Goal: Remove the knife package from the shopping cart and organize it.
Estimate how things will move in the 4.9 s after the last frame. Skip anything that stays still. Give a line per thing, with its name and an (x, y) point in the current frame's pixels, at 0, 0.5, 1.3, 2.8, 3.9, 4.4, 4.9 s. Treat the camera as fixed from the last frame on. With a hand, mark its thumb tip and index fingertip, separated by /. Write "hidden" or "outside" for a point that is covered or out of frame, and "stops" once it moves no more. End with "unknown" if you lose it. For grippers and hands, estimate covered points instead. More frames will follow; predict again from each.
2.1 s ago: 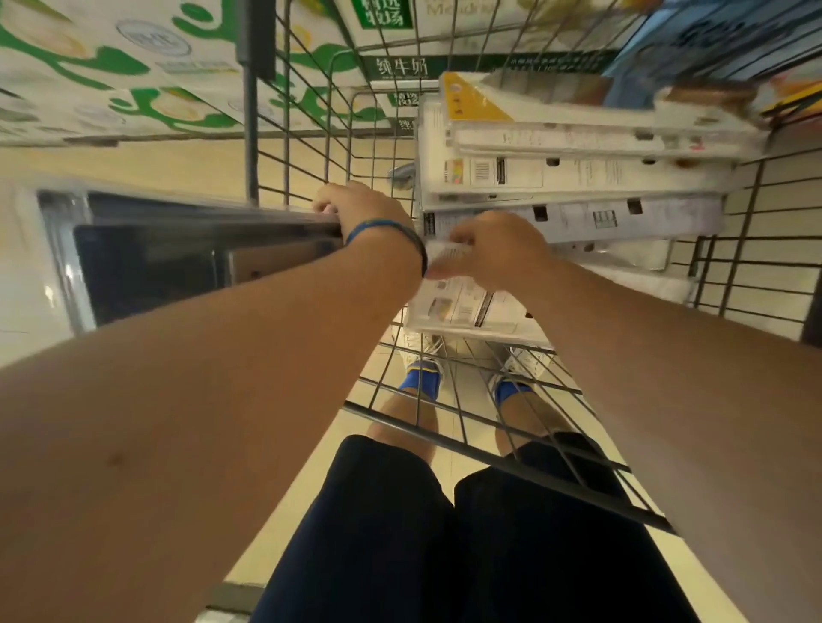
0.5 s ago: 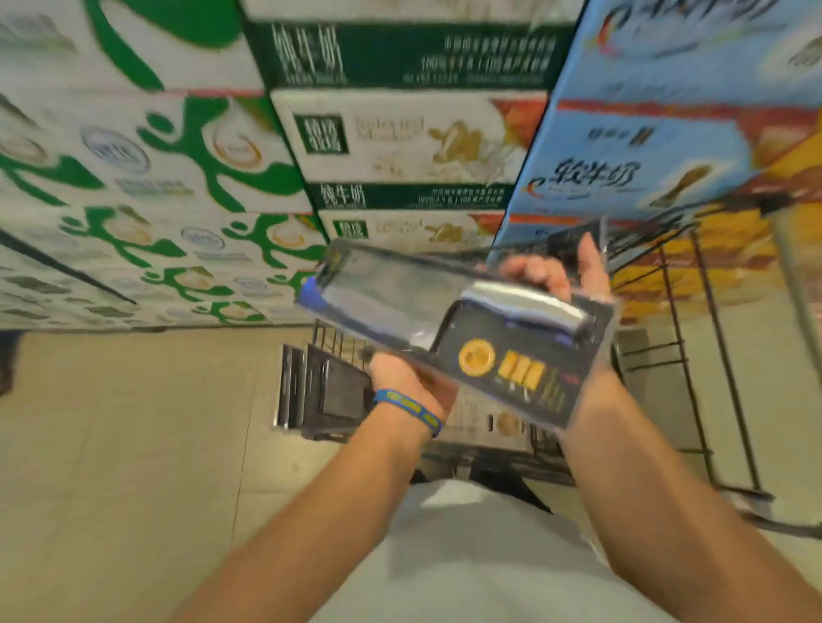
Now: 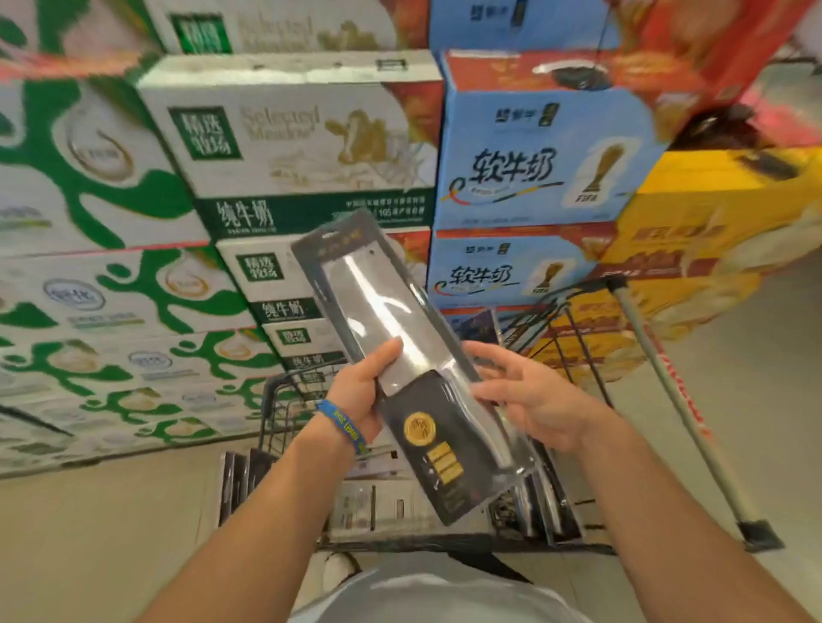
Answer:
black cleaver package: (411, 366) (616, 323) (523, 414) hidden hidden hidden hidden
black cleaver package: hidden hidden (405, 488) (414, 502) (423, 386) (448, 369) (404, 328)
left hand: (407, 346)/(418, 348) (474, 362)/(461, 374) (479, 435)/(469, 443) (346, 511)/(337, 509) (312, 476)/(297, 477) (393, 396)/(438, 419) (410, 341)/(421, 333)
right hand: (465, 389)/(454, 348) (607, 342)/(615, 340) (513, 390)/(521, 388) (385, 525)/(388, 469) (412, 415)/(414, 403) (452, 397)/(430, 384) (493, 400)/(490, 389)

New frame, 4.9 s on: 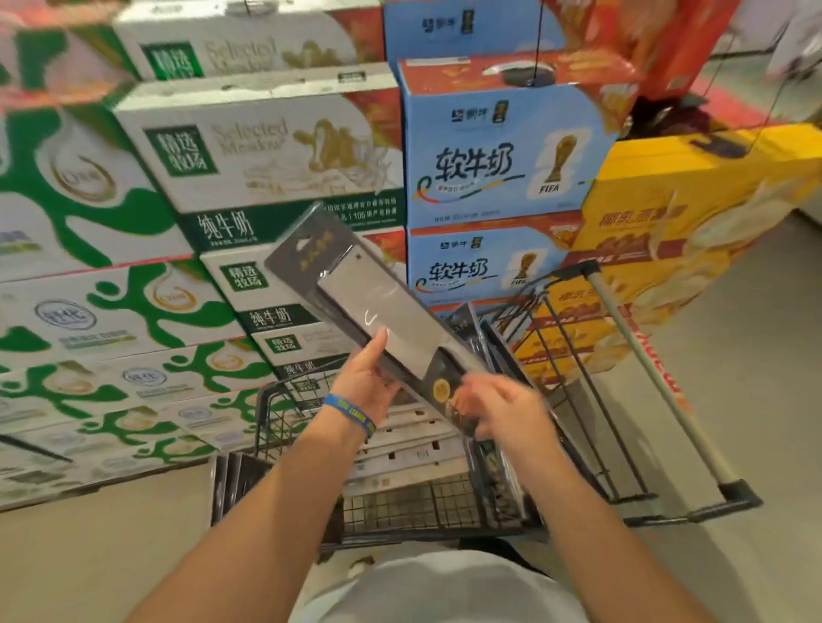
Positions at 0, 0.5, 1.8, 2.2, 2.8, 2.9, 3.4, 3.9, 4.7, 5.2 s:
black cleaver package: (385, 321) (554, 331) (519, 422) (533, 422) (580, 433) stops
white and yellow wooden-handled knife package: hidden hidden hidden hidden (389, 464) (389, 464) (389, 464) (380, 465) (378, 440) (363, 439)
left hand: (389, 330)/(400, 323) (446, 365)/(438, 366) (467, 440)/(473, 433) (454, 453)/(456, 450) (344, 514)/(342, 534) (341, 518)/(334, 539) (338, 506)/(328, 532) (338, 502)/(327, 529) stops
right hand: (471, 381)/(469, 372) (577, 363)/(583, 377) (527, 400)/(535, 410) (534, 389)/(554, 401) (383, 480)/(381, 499) (390, 496)/(393, 510) (376, 477)/(372, 450) (380, 472)/(399, 471) (394, 448)/(388, 449) (389, 446)/(380, 452)

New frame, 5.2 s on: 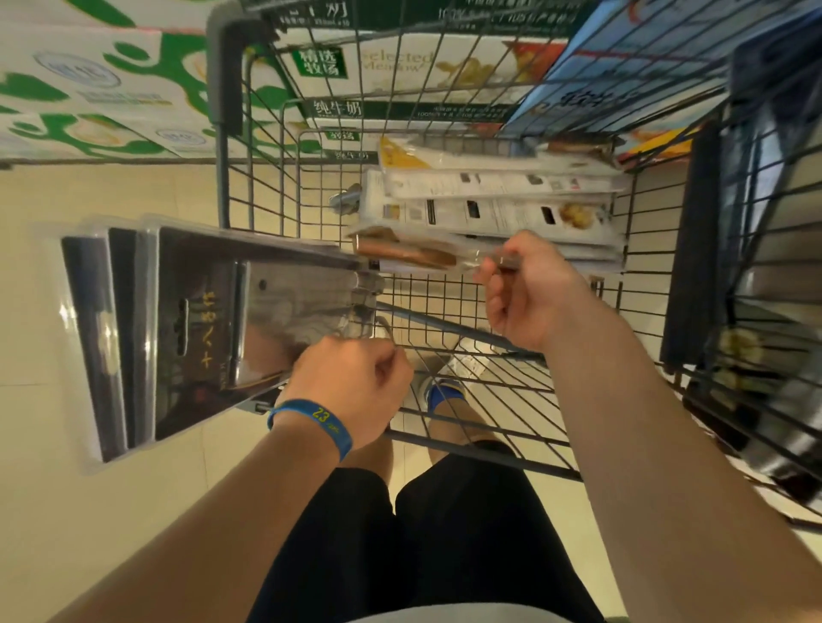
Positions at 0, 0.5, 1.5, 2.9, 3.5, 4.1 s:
white and yellow wooden-handled knife package: (488, 257) (531, 174) (520, 149) stops
yellow and red cleaver package: (481, 260) (481, 260) (481, 260) (518, 238) outside hidden
left hand: (399, 346)/(374, 386) (403, 340)/(379, 379) (414, 331)/(389, 368) (426, 310)/(397, 345) (500, 174)/(573, 294) unknown
right hand: (498, 251)/(474, 257) (508, 137)/(495, 145) (532, 173)/(504, 204) (503, 236)/(495, 237) (688, 284)/(627, 299) unknown

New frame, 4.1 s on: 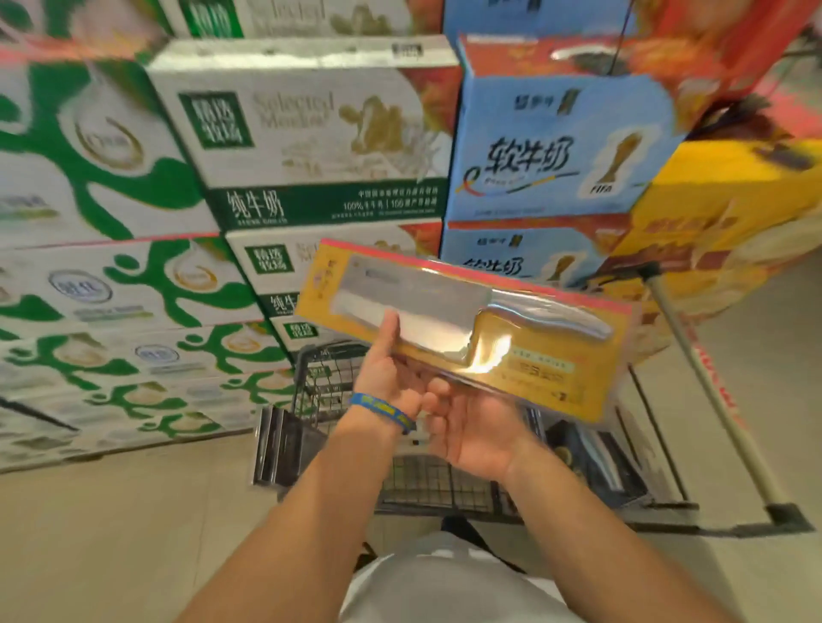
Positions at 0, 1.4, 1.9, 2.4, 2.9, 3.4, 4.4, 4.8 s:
yellow and red cleaver package: (465, 329) (688, 406) (571, 413) (571, 451) stops
black cleaver package: hidden hidden hidden (410, 444) (410, 444) (423, 445) (401, 403) (431, 365)
black cleaver package: hidden hidden hidden (409, 426) (409, 426) (419, 427) (394, 409) (448, 366)
left hand: (401, 309)/(437, 327) (511, 448)/(500, 451) (508, 443)/(501, 470) (394, 484)/(393, 507) (381, 490)/(362, 511) (381, 486)/(366, 506) (383, 482)/(364, 502) (413, 463)/(410, 497)
right hand: (437, 364)/(428, 385) (695, 397)/(696, 409) (563, 389)/(572, 394) (458, 393)/(448, 391) (395, 467)/(400, 466) (416, 455)/(409, 426) (411, 412)/(420, 414) (428, 375)/(434, 367)

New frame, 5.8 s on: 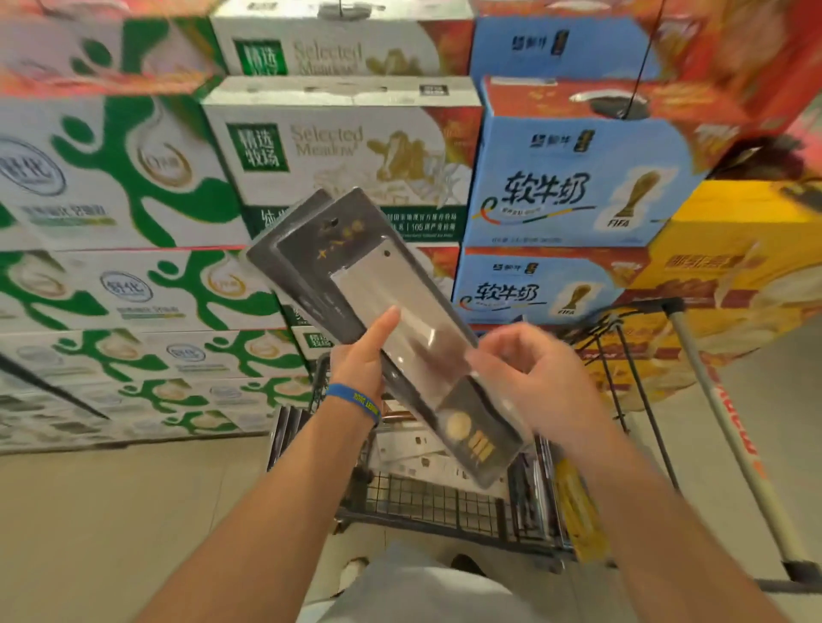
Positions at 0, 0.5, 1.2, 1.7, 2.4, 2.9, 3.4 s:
black cleaver package: (401, 337) (535, 339) (730, 416) (580, 442) (607, 443) stops
black cleaver package: (347, 321) (468, 313) (511, 340) (505, 380) (675, 394) (635, 443) (621, 436)
left hand: (404, 310)/(396, 320) (469, 297)/(492, 313) (493, 332)/(474, 351) (482, 368)/(471, 376) (523, 393)/(525, 401) (496, 465)/(506, 461) (401, 485)/(407, 493)
right hand: (464, 351)/(474, 344) (534, 338)/(540, 315) (710, 386)/(722, 390) (565, 414)/(576, 411) (663, 372)/(673, 351) (620, 415)/(631, 405) (577, 353)/(588, 351)

